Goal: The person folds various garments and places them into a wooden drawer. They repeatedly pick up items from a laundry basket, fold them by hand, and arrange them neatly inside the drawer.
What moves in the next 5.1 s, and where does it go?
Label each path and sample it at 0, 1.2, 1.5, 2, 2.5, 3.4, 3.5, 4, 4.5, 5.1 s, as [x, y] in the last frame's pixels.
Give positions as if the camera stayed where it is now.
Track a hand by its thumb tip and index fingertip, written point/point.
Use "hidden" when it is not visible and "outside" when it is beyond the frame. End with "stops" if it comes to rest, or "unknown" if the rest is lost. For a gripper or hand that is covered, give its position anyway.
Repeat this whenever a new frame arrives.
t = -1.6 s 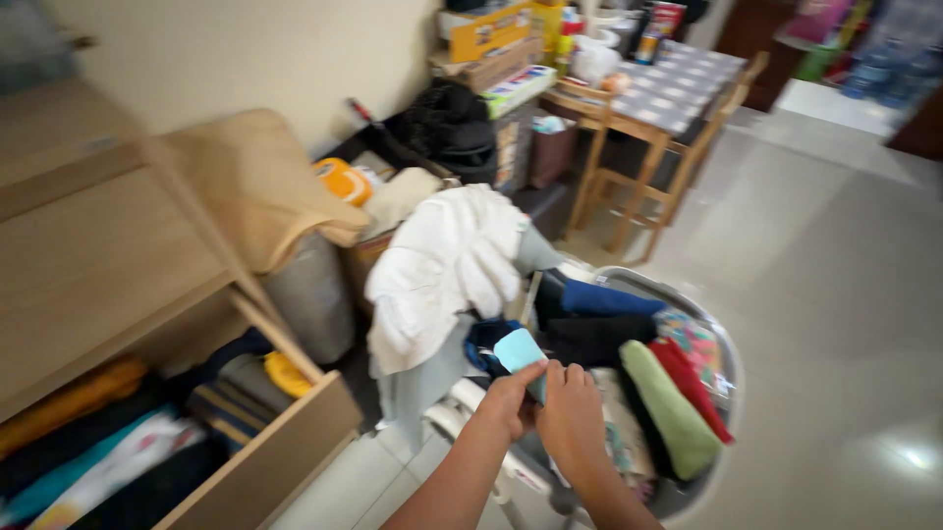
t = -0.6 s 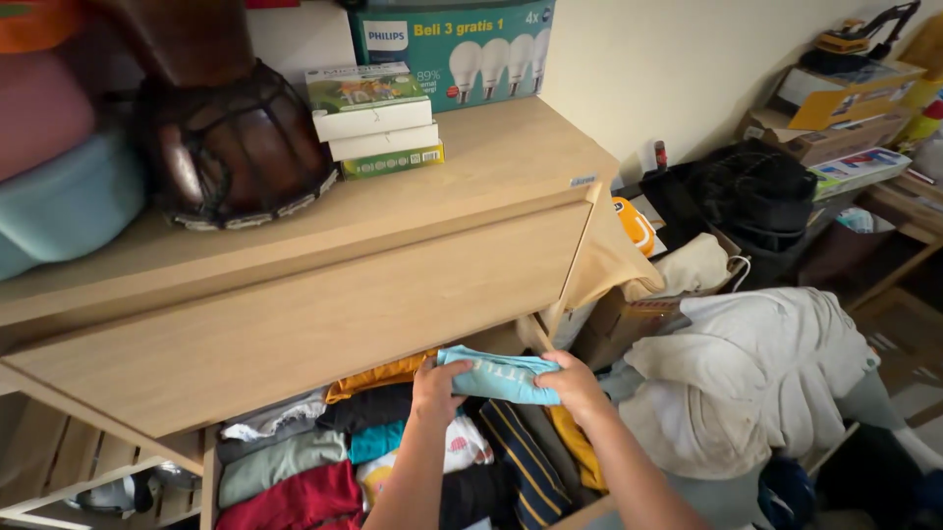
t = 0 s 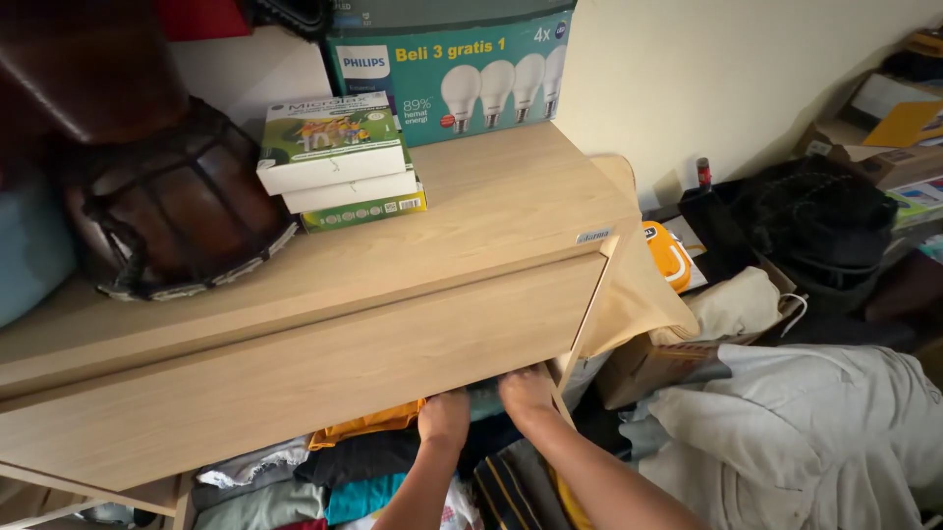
light blue rolled garment: [485, 397] [506, 396] stops
light green rolled garment: outside outside outside outside outside [501, 382] [497, 382] [495, 370] [509, 369] [509, 369]
left hand: [459, 396]/[456, 389] outside outside outside [705, 489]/[698, 479] [471, 377]/[452, 373] [467, 377]/[451, 378] [486, 395]/[477, 366] [504, 445]/[482, 403] outside
right hand: [507, 376]/[506, 367] outside outside outside outside [541, 377]/[538, 357] [536, 373]/[535, 357] [511, 384]/[508, 356] [501, 432]/[512, 399] [620, 527]/[619, 524]

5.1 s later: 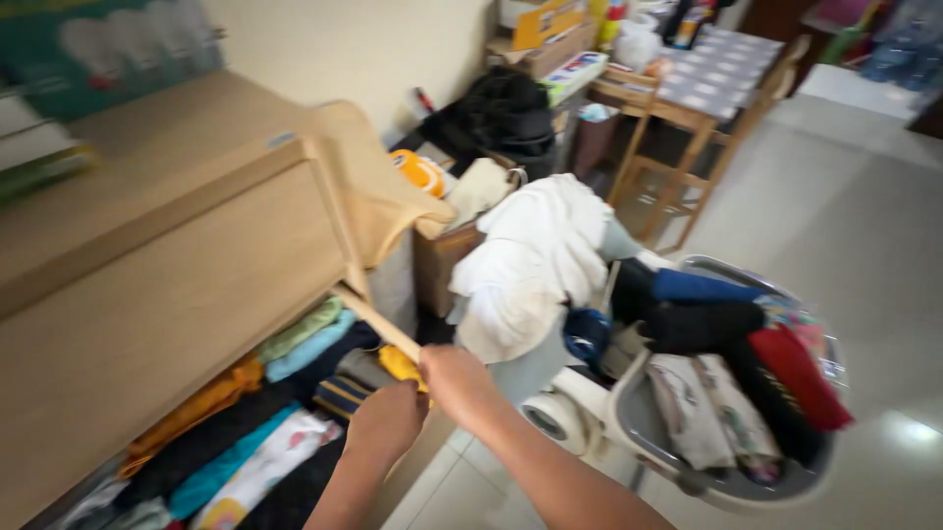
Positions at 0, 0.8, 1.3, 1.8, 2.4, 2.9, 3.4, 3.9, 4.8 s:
red rolled garment: [800, 377] [770, 349] [694, 351] [378, 355] [396, 355] [398, 362] [400, 348] stops
white and blue garment with striped trim: [688, 411] [688, 411] [688, 411] hidden hidden hidden hidden [654, 363] [553, 355]
left hand: [423, 398]/[413, 397] [693, 406]/[691, 412] [658, 329]/[655, 325] [392, 334]/[394, 326] [389, 330]/[397, 327] [396, 338]/[383, 328] [433, 309]/[429, 306] [622, 387]/[622, 392] [535, 342]/[530, 328]
right hand: [431, 375]/[432, 375] [750, 362]/[766, 356] [657, 355]/[662, 339] [410, 390]/[403, 326] [399, 371]/[398, 347] [431, 374]/[428, 348] [548, 315]/[544, 314] [653, 394]/[665, 371] [554, 356]/[549, 336]

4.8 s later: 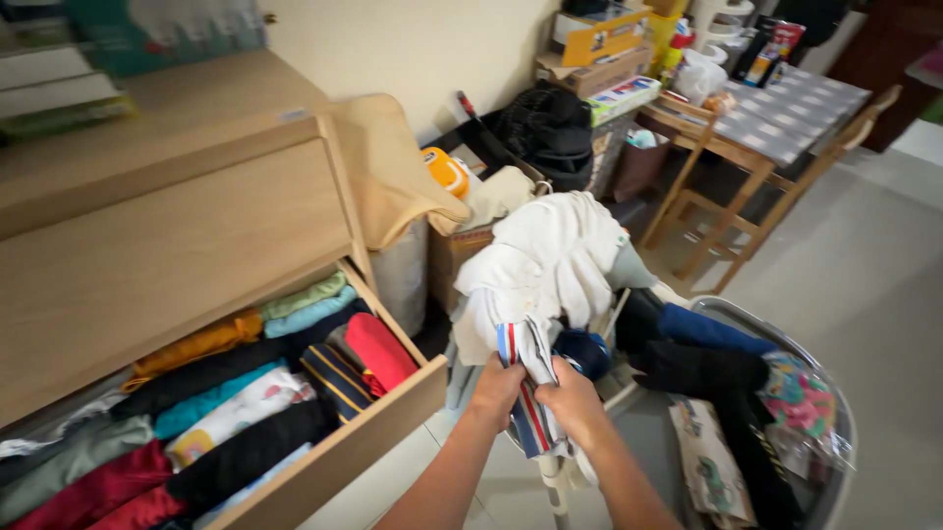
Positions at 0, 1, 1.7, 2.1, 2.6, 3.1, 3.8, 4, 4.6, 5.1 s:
white and blue garment with striped trim: [532, 387] [348, 373] [352, 376] [347, 360] stops
cream printed rolled garment: [710, 464] [710, 464] [710, 464] [710, 464] [694, 439] [564, 409] [320, 371] [317, 375] [321, 393] [316, 384]
black garment with gold lettering: [759, 461] [759, 461] [759, 461] [759, 461] [759, 461] [759, 461] hidden hidden hidden [729, 408]
left hand: [521, 369]/[520, 354] [357, 332]/[356, 338] [358, 368]/[359, 355] [523, 366]/[524, 358] [621, 464]/[625, 470] [545, 349]/[559, 361] [322, 346]/[321, 343] [326, 359]/[319, 353] [322, 380]/[316, 375] [596, 412]/[594, 406]
right hand: [533, 389]/[534, 367] [374, 392]/[383, 369] [381, 401]/[380, 397] [660, 409]/[662, 406] [678, 452]/[698, 432] [572, 396]/[552, 386] [352, 384]/[346, 366] [354, 402]/[350, 387] [340, 393]/[338, 392] [719, 419]/[732, 418]

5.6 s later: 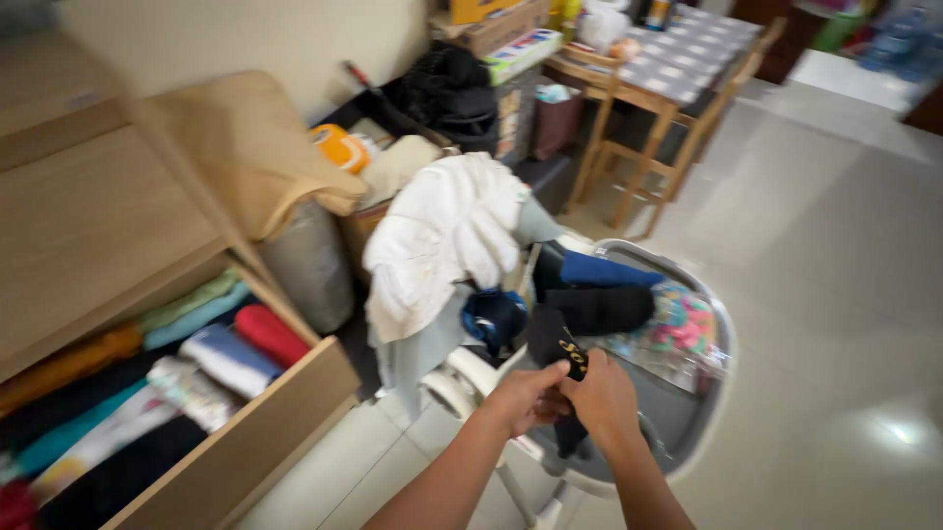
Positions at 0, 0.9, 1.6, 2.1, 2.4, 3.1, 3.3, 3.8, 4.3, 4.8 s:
black garment with gold lettering: [561, 368] [202, 335] [187, 324] [190, 329] [176, 301] stops
plain black rolled garment: [598, 309] [598, 309] [598, 309] [598, 309] [598, 309] [588, 319] [574, 296] [432, 308] [146, 334] [164, 326]
left hand: [563, 370]/[565, 386] [159, 328]/[172, 322] [159, 339]/[151, 347] [160, 351]/[152, 358] [137, 350]/[135, 354] [501, 360]/[503, 364] [536, 347]/[540, 360] [430, 278]/[448, 279] [143, 276]/[141, 268] [123, 341]/[126, 330]
right hand: [566, 380]/[592, 366] [261, 327]/[258, 319] [236, 293]/[236, 287] [244, 309]/[234, 291] [339, 289]/[339, 290] [587, 314]/[582, 306] [589, 306]/[585, 283] [438, 323]/[445, 296] [251, 321]/[226, 342] [254, 311]/[261, 286]

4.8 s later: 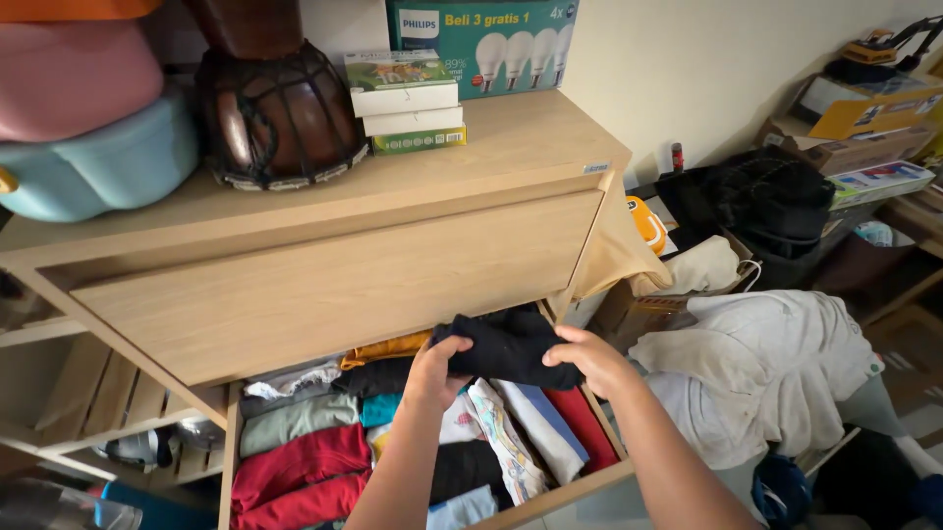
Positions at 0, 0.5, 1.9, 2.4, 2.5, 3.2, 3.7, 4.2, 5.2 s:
dark blue rolled garment: outside outside outside outside outside [712, 415] [444, 426] [402, 369] [396, 350]
left hand: [463, 343]/[460, 330] [461, 360]/[454, 353] [640, 375]/[617, 361] outside outside [701, 388]/[693, 393] [392, 385]/[402, 371] [362, 363]/[363, 354] [405, 397]/[376, 352]
right hand: [549, 356]/[551, 329] [534, 353]/[538, 348] [694, 373]/[689, 368] outside/[942, 517] outside [704, 459]/[720, 418] [477, 435]/[463, 400] [447, 360]/[450, 337] [412, 372]/[430, 330]

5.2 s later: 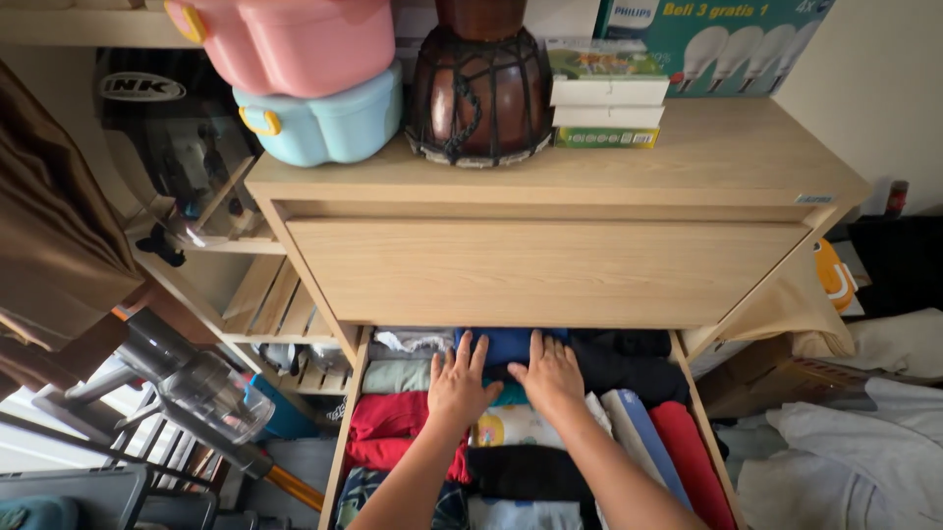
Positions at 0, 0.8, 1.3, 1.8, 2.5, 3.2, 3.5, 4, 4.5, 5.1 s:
wooden drawer of mostly solid-colored clothes: [523, 434] [518, 425] [516, 414] [517, 378] [520, 348] stops
wooden drawer of patterned clothes: hidden hidden hidden [498, 453] [498, 453] [506, 403] [507, 408] [509, 446] [514, 457] [509, 463]
left hand: [500, 390]/[482, 337] [496, 421]/[472, 405] [474, 398]/[466, 404] [463, 370]/[464, 358] [461, 366]/[460, 330] [481, 406]/[481, 380] [484, 418]/[480, 394] [482, 501]/[484, 495] [488, 529]/[488, 525] [383, 496]/[387, 492]
right hand: [511, 367]/[538, 331] [501, 443]/[514, 432] [493, 430]/[505, 437] [503, 356]/[514, 361] [545, 348]/[543, 328] [537, 406]/[538, 382] [540, 420]/[539, 396] [541, 495]/[538, 490] [547, 525]/[544, 522] [445, 499]/[441, 497]

